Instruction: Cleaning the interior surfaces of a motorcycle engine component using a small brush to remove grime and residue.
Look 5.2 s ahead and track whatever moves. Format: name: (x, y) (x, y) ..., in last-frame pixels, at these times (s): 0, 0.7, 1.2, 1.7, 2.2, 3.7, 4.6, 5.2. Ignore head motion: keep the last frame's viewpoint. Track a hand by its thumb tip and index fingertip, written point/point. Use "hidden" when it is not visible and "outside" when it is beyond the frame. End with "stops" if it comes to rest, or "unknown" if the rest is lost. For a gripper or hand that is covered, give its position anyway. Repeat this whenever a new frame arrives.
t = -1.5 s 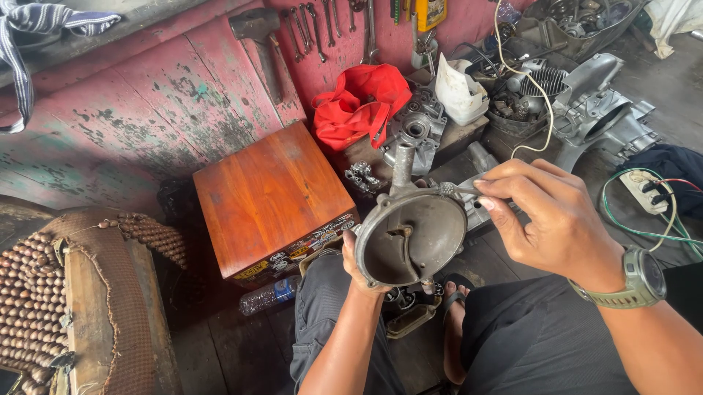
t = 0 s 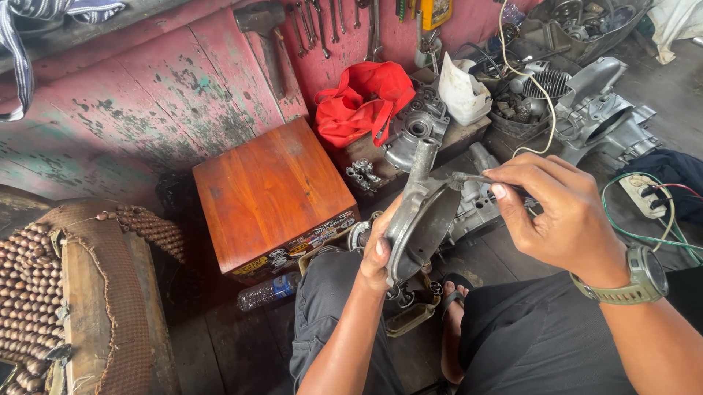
small toothbrush: (488, 181) (477, 183) (463, 196) (460, 198) (466, 185) (449, 202) (446, 211) (437, 233)
left hand: (385, 244)/(432, 187) (398, 242)/(423, 173) (395, 236)/(422, 172) (393, 232)/(424, 176) (397, 223)/(438, 183) (399, 212)/(425, 171) (400, 206)/(423, 172) (394, 197)/(425, 175)
right hand: (500, 186)/(492, 177) (489, 190)/(486, 187) (473, 208)/(472, 202) (465, 211)/(470, 209) (467, 197)/(472, 190) (450, 203)/(456, 214) (450, 214)/(452, 226) (446, 241)/(448, 240)

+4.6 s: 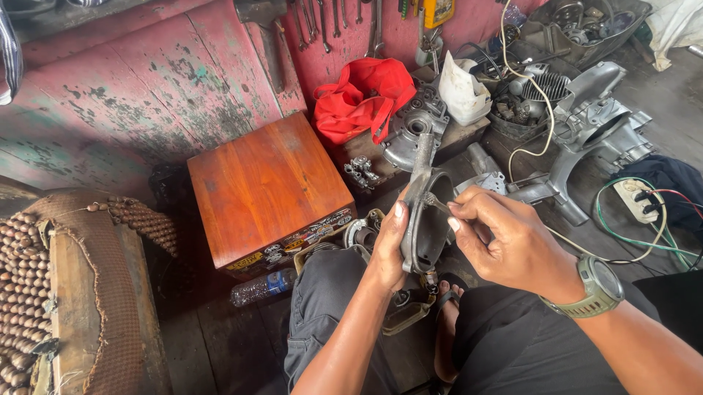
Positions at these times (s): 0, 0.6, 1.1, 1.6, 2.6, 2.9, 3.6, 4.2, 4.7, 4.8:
round gray metal engine cover: (426, 219) (424, 217) (420, 212) (422, 215) (420, 214) (426, 232) (417, 211) (455, 187) (463, 173) (467, 174)
small toothbrush: (451, 212) (442, 233) (440, 243) (480, 178) (464, 184) (462, 183) (504, 171) (532, 141) (523, 160) (548, 153)
left hand: (404, 205)/(427, 171) (399, 196)/(429, 174) (397, 201)/(420, 183) (421, 222)/(412, 173) (423, 220)/(404, 173) (412, 237)/(423, 177) (463, 274)/(404, 140) (493, 246)/(462, 126) (495, 229)/(470, 117) (497, 230)/(474, 121)
right hand: (456, 215)/(458, 226) (451, 241)/(452, 240) (447, 242)/(457, 255) (486, 188)/(488, 195) (466, 193)/(467, 197) (467, 191)/(468, 192) (516, 181)/(517, 163) (545, 153)/(533, 132) (532, 175)/(524, 165) (559, 160)/(549, 149)

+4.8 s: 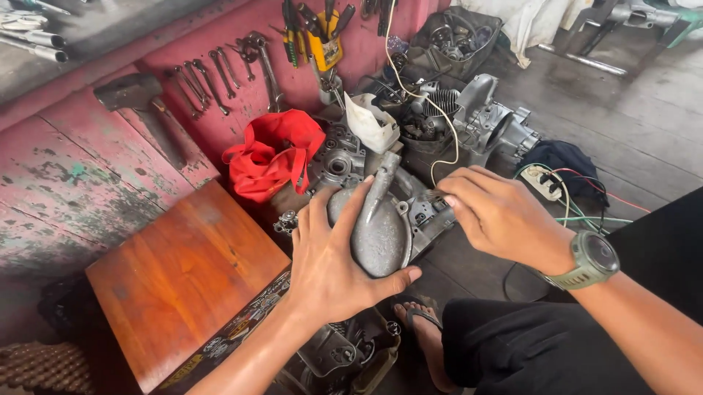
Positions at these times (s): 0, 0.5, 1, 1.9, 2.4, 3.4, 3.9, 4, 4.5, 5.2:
round gray metal engine cover: (376, 230) (375, 233) (377, 236) (366, 243) (370, 252) (369, 253) (363, 250) (359, 247) stops
small toothbrush: (442, 193) (429, 218) (417, 228) (424, 222) (416, 227) (412, 225) (420, 215) (427, 209) (422, 210) (411, 241)
left hand: (416, 276)/(368, 182) (416, 279)/(368, 186) (416, 281)/(370, 190) (404, 288)/(361, 194) (405, 306)/(377, 207) (402, 307)/(369, 205) (395, 302)/(366, 205) (392, 296)/(361, 200) (393, 300)/(362, 201) (392, 295)/(354, 195)
right hand: (452, 198)/(442, 189) (435, 229)/(430, 222) (421, 235)/(421, 229) (428, 223)/(431, 224) (427, 231)/(419, 224) (427, 221)/(410, 219) (440, 211)/(416, 215) (432, 207)/(421, 213) (435, 211)/(418, 207) (425, 234)/(410, 238)

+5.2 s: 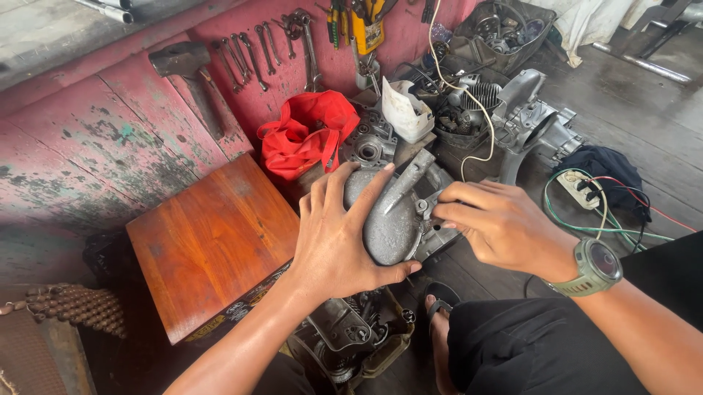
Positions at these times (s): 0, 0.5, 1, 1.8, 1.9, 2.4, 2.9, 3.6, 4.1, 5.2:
small toothbrush: (440, 219) (440, 216) (439, 211) (455, 190) (448, 198) (446, 194) (447, 196) (466, 170) (455, 180) (447, 211)
left hand: (419, 271)/(390, 167) (420, 271)/(387, 169) (421, 272)/(391, 170) (421, 256)/(386, 157) (421, 260)/(386, 160) (422, 263)/(387, 165) (419, 262)/(384, 164) (425, 280)/(399, 176) (425, 280)/(400, 179) (424, 274)/(392, 172)
right hand: (456, 214)/(440, 217) (445, 221)/(446, 219) (447, 212)/(446, 212) (457, 203)/(457, 181) (453, 211)/(452, 193) (457, 202)/(456, 192) (454, 200)/(454, 189) (468, 181)/(473, 175) (460, 187)/(464, 188) (452, 218)/(448, 212)

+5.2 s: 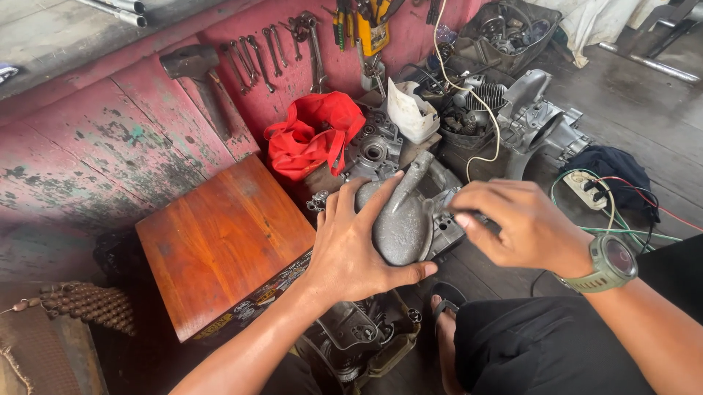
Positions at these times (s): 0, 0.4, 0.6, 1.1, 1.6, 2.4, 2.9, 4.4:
small toothbrush: (455, 211) (453, 206) (455, 205) (454, 211) (485, 180) (448, 190) (452, 183) (452, 189)
left hand: (432, 274)/(400, 173) (430, 265)/(391, 170) (429, 262)/(388, 169) (430, 261)/(387, 166) (372, 212)/(401, 175) (344, 176)/(410, 173) (343, 178)/(415, 171) (344, 178)/(401, 170)
right hand: (459, 217)/(455, 212) (461, 215)/(460, 203) (460, 210)/(466, 209) (455, 221)/(461, 213) (487, 175)/(488, 162) (457, 190)/(451, 182) (464, 178)/(480, 207) (469, 199)/(463, 186)

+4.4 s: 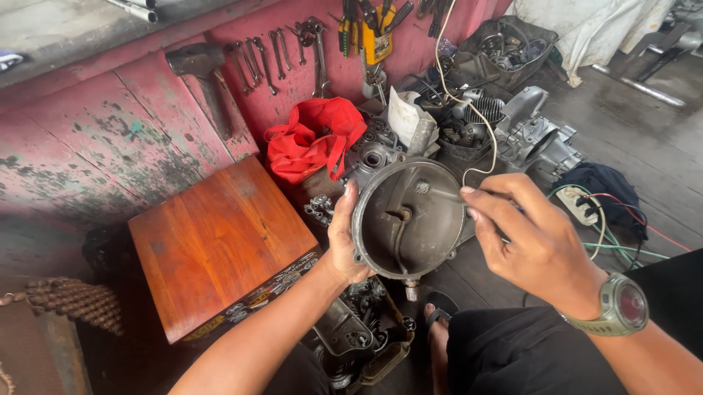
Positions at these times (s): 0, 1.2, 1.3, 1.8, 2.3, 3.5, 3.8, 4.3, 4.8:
round gray metal engine cover: (410, 218) (417, 216) (414, 216) (411, 215) (412, 214) (406, 209) (405, 206) (403, 203) (399, 199)
small toothbrush: (459, 199) (453, 206) (458, 194) (456, 200) (451, 208) (447, 215) (445, 218) (453, 210) (471, 204)
left hand: (350, 183)/(407, 178) (361, 180)/(420, 174) (357, 182)/(416, 174) (354, 183)/(408, 174) (360, 193)/(399, 181) (378, 229)/(411, 164) (379, 226)/(409, 163) (378, 228)/(408, 161) (341, 182)/(388, 161)
right hand: (476, 209)/(470, 196) (489, 222)/(459, 202) (494, 211)/(466, 190) (491, 216)/(464, 197) (493, 224)/(459, 206) (473, 227)/(460, 217) (466, 232)/(456, 219) (468, 221)/(466, 215) (486, 212)/(483, 198)

